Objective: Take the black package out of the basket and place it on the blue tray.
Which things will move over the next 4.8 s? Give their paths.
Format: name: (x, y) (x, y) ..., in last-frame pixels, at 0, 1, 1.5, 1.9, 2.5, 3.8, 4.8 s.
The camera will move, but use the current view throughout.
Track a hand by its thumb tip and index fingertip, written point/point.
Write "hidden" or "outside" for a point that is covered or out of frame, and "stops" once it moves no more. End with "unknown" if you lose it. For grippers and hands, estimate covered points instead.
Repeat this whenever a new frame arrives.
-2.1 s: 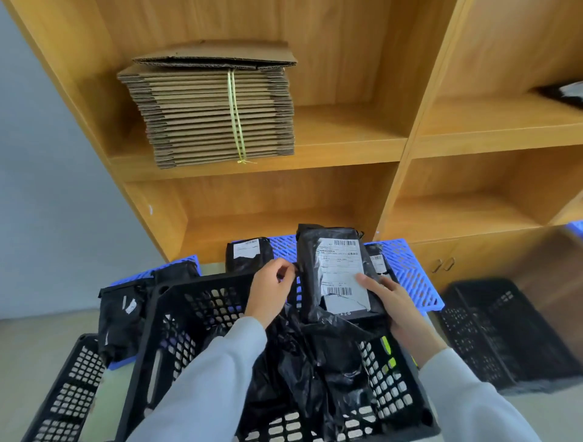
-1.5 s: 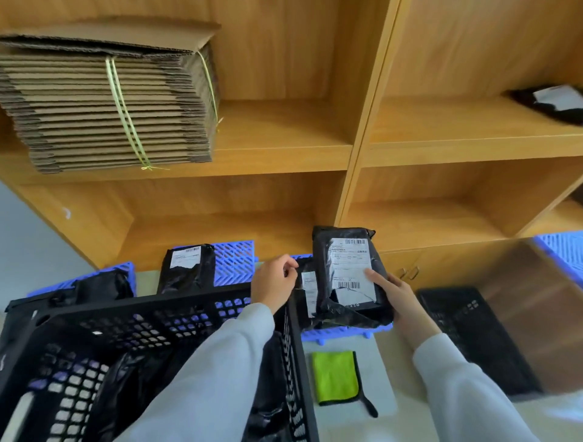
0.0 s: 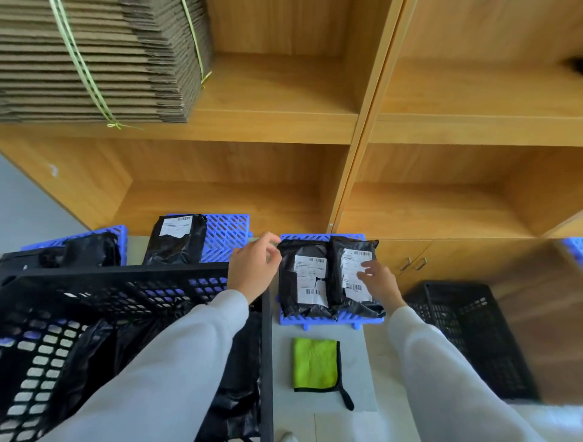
black package with torn white label: (356, 276) (370, 269) stops
black package with small label scrap: hidden (176, 379) (176, 379) (176, 379) (183, 367) (59, 390) (66, 378)
left hand: (275, 250)/(278, 243) (101, 324)/(116, 324) (136, 351)/(143, 346) (176, 348)/(171, 334) (199, 330)/(185, 332) (67, 328)/(88, 330) (45, 369)/(72, 346)
right hand: (359, 275)/(362, 268) (215, 293)/(209, 295) (194, 348)/(191, 350) (212, 345)/(206, 349) (207, 347)/(198, 344) (51, 378)/(114, 334) (110, 362)/(108, 349)

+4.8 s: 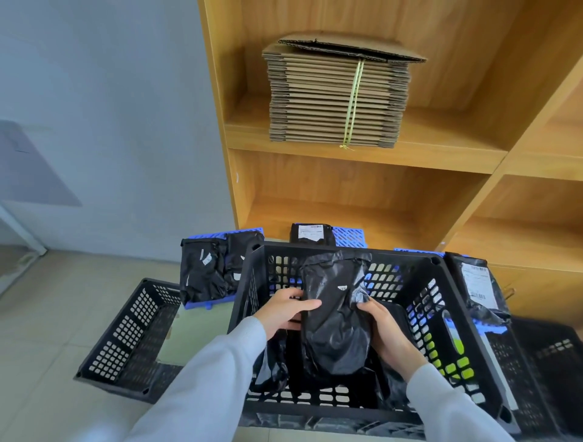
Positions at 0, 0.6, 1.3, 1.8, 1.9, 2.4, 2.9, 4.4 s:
black package with small label scrap: (335, 312) (294, 259) (208, 234) (201, 258) (206, 265) (209, 268) (202, 263) (204, 262)
black package with intact white label: (271, 365) (271, 365) (271, 365) (271, 365) (271, 365) (271, 365) (271, 365) (276, 345)
left hand: (322, 303)/(315, 296) (278, 251)/(278, 251) (190, 220)/(193, 222) (187, 248)/(186, 250) (195, 255)/(192, 260) (195, 258)/(187, 259) (185, 250)/(183, 249) (251, 272)/(266, 266)
right hand: (356, 307)/(345, 301) (334, 254)/(322, 256) (268, 228)/(259, 230) (270, 243)/(261, 234) (272, 243)/(262, 234) (279, 256)/(267, 244) (257, 225)/(249, 235) (260, 339)/(281, 332)

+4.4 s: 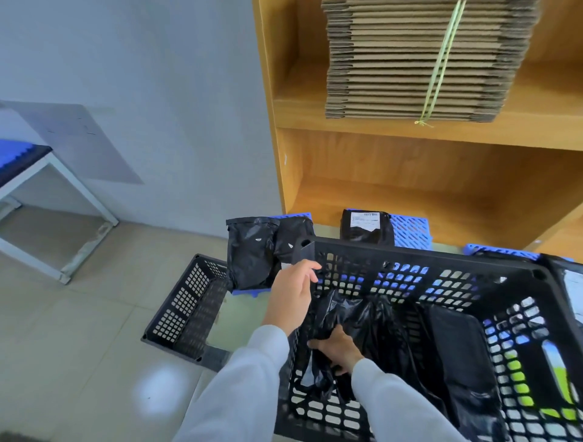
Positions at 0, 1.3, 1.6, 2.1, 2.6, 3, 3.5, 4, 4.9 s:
black package with intact white label: (323, 346) (353, 330) (368, 321) (416, 298) (562, 252) outside (552, 283) (550, 288) outside
left hand: (300, 273)/(316, 267) (317, 274)/(323, 266) (358, 292)/(348, 286) (393, 288)/(388, 280) (509, 238)/(498, 243) (497, 263)/(495, 255) (511, 262)/(496, 257) (522, 263)/(492, 258) (403, 294)/(410, 286)
right hand: (307, 341)/(330, 333) (369, 330)/(367, 311) (387, 322)/(382, 301) (435, 305)/(432, 283) (575, 270)/(573, 256) outside (566, 294)/(557, 291) (573, 302)/(570, 296) (560, 284)/(543, 280)

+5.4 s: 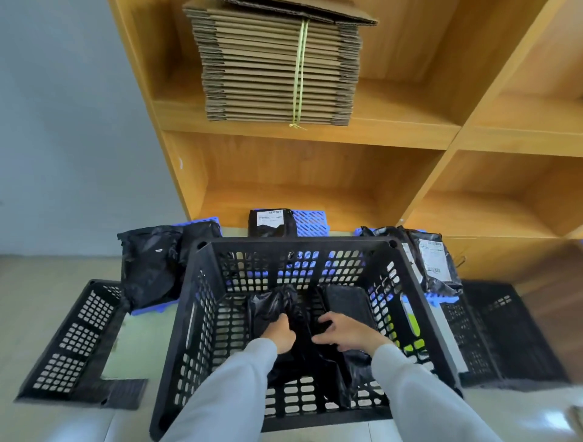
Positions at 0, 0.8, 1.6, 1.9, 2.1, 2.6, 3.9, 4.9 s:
crumpled black package with white streak: (323, 355) (336, 332) (336, 311) (310, 302) (307, 304) (327, 305) (192, 198) (198, 247)
left hand: (288, 330)/(285, 316) (297, 326)/(298, 318) (316, 302)/(308, 294) (295, 279)/(321, 294) (290, 286)/(318, 295) (318, 294)/(313, 297) (165, 206)/(169, 205) (178, 257)/(176, 256)
right hand: (311, 339)/(318, 322) (327, 332)/(334, 324) (330, 304)/(333, 297) (313, 310)/(312, 280) (311, 318)/(306, 286) (325, 306)/(323, 294) (252, 222)/(254, 229) (256, 220)/(259, 232)

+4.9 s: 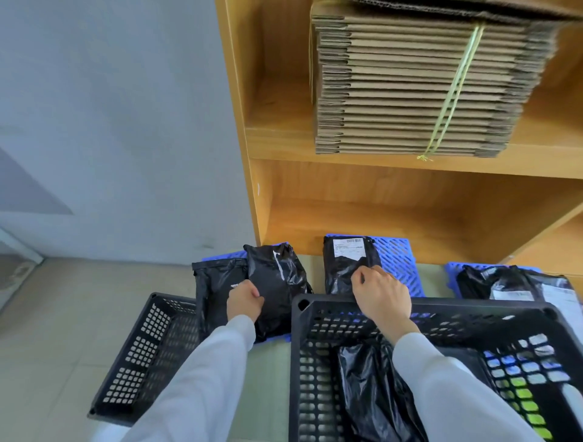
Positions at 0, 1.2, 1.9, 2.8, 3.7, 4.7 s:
crumpled black package with white streak: (276, 284) (272, 263) stops
black package with holed white label: (375, 392) (375, 392) (381, 398) (409, 400) (439, 411) (570, 321)
left hand: (259, 299)/(257, 298) (397, 368)/(394, 368) (396, 401)/(353, 362) (435, 395)/(388, 346) (456, 424)/(433, 387) (525, 316)/(520, 322)
right hand: (361, 270)/(362, 282) (463, 373)/(451, 373) (469, 400)/(461, 402) (471, 413)/(457, 402) (470, 436)/(456, 403) outside

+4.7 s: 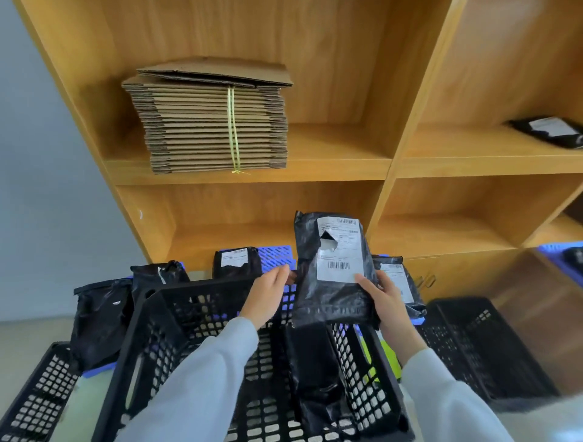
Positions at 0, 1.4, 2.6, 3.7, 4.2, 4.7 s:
black package with holed white label: (332, 269) (396, 280) stops
flat smooth black package: (316, 369) (316, 369) (316, 369) (312, 370) (297, 365) (290, 369)
left hand: (287, 265)/(296, 273) (349, 272)/(354, 275) (279, 324)/(286, 323) (306, 353)/(295, 347) (296, 361)/(283, 350) (286, 358)/(265, 346)
right hand: (356, 276)/(361, 270) (414, 277)/(418, 277) (326, 281)/(321, 283) (312, 345)/(322, 344) (303, 340)/(312, 334) (299, 351)/(301, 352)

